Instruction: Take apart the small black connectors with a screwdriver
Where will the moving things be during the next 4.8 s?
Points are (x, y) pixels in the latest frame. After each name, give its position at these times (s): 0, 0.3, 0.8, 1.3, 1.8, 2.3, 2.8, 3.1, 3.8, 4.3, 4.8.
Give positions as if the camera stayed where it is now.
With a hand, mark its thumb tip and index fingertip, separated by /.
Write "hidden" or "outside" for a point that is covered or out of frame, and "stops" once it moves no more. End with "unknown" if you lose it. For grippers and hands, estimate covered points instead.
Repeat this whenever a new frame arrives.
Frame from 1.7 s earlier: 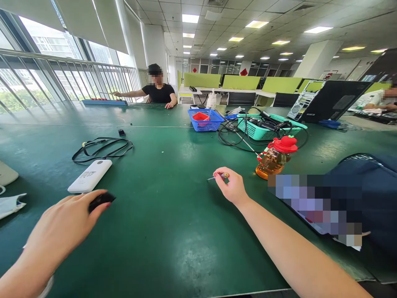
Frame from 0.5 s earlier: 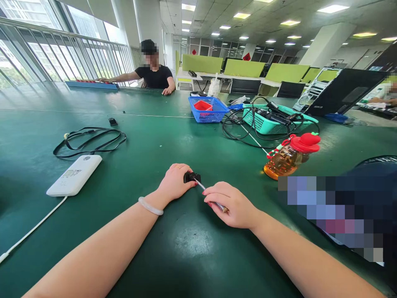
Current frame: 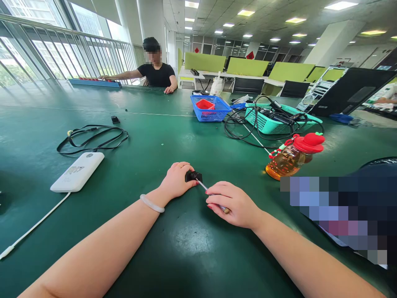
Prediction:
small clear-handled screwdriver: (214, 197) (213, 198) (212, 197) (212, 196) (213, 196) (210, 194) (213, 195) (213, 193) (215, 193) (222, 185) (224, 173)
right hand: (210, 205)/(206, 206) (208, 205)/(205, 206) (213, 201)/(205, 205) (212, 200)/(204, 202) (213, 200)/(205, 202) (214, 199)/(205, 202) (214, 199)/(206, 201) (214, 198)/(206, 201) (215, 197)/(207, 199) (218, 186)/(213, 187) (225, 172)/(226, 164)

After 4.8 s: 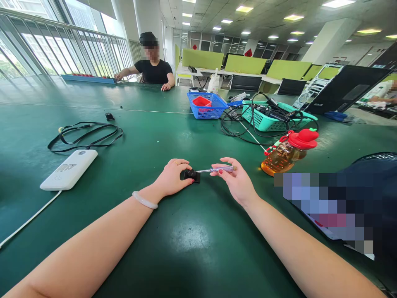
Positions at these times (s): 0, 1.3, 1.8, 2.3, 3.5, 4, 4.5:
small clear-handled screwdriver: (218, 170) (228, 174) (219, 178) (221, 174) (214, 182) (211, 180) (226, 173)
left hand: (193, 180)/(192, 172) (195, 185)/(196, 176) (195, 185)/(199, 174) (195, 186)/(199, 174) (196, 185)/(199, 174) (195, 183)/(198, 172) (190, 168)/(195, 160)
right hand: (219, 168)/(221, 161) (229, 171)/(228, 161) (218, 177)/(216, 167) (219, 174)/(218, 166) (213, 184)/(209, 180) (209, 181)/(204, 177) (227, 175)/(223, 167)

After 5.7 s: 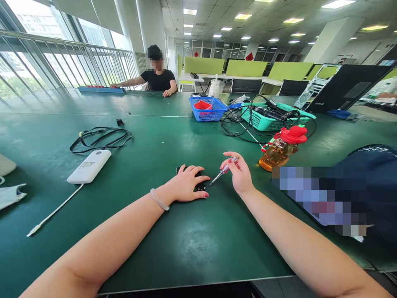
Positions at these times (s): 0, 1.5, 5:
right hand: (229, 158)/(225, 155) (226, 158)/(222, 156) (220, 161)/(217, 159)

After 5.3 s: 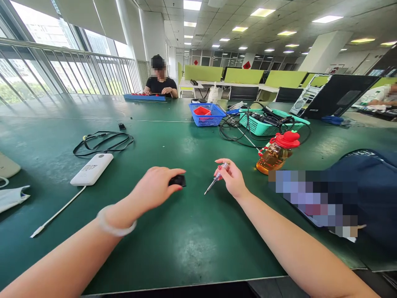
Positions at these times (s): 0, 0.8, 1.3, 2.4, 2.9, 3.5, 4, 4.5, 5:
small clear-handled screwdriver: (216, 177) (207, 189) (208, 185) (203, 188) (203, 188) (206, 185) (211, 175) (216, 169) (218, 170)
small black connector: (177, 181) (195, 175) (194, 174) (195, 175) (195, 174) (194, 174) (194, 174) (197, 178) (199, 182)
left hand: (179, 186)/(183, 173) (197, 178)/(198, 168) (196, 179)/(197, 171) (196, 178)/(197, 172) (197, 178)/(197, 171) (196, 178)/(197, 172) (197, 178)/(196, 171) (200, 185)/(200, 176) (203, 190)/(204, 180)
right hand: (218, 166)/(216, 163) (204, 191)/(194, 186) (206, 188)/(200, 187) (205, 192)/(199, 194) (201, 193)/(198, 193) (204, 189)/(199, 188) (210, 177)/(208, 177) (220, 161)/(222, 164) (221, 162)/(223, 165)

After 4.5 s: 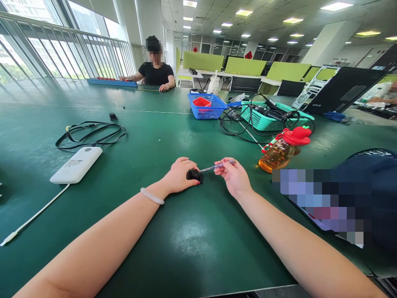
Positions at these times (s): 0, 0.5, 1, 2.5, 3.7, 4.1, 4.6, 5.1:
small clear-handled screwdriver: (216, 166) (219, 168) (224, 171) (220, 177) (216, 169) (241, 166) (238, 165) (225, 166)
black connector insert with metal pins: hidden hidden (206, 185) hidden hidden (221, 176) (221, 176) (206, 174)
left hand: (198, 183)/(199, 173) (202, 189)/(203, 178) (200, 183)/(202, 174) (200, 184)/(204, 171) (201, 178)/(204, 169) (187, 163)/(192, 155) (193, 168)/(195, 168) (202, 183)/(205, 169)
right hand: (222, 158)/(224, 161) (222, 159)/(224, 162) (228, 157)/(229, 161) (217, 176)/(213, 177) (217, 167)/(214, 169) (252, 150)/(246, 155) (244, 154)/(237, 157) (226, 163)/(220, 164)

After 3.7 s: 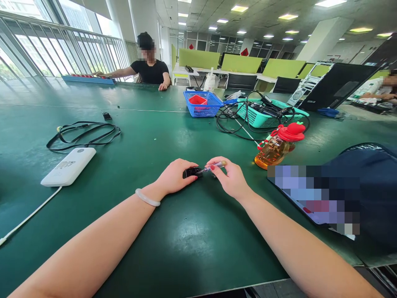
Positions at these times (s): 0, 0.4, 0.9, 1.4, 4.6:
small clear-handled screwdriver: (211, 167) (236, 164) (233, 163) (220, 164) (217, 169)
black connector insert with metal pins: hidden (216, 174) (216, 174) (201, 172) hidden
left hand: (197, 177)/(200, 168) (183, 162)/(188, 154) (189, 167)/(191, 167) (198, 181)/(201, 167) unknown
right hand: (212, 165)/(210, 167) (247, 147)/(241, 153) (239, 151)/(233, 154) (222, 161)/(215, 162) (222, 158)/(216, 160)

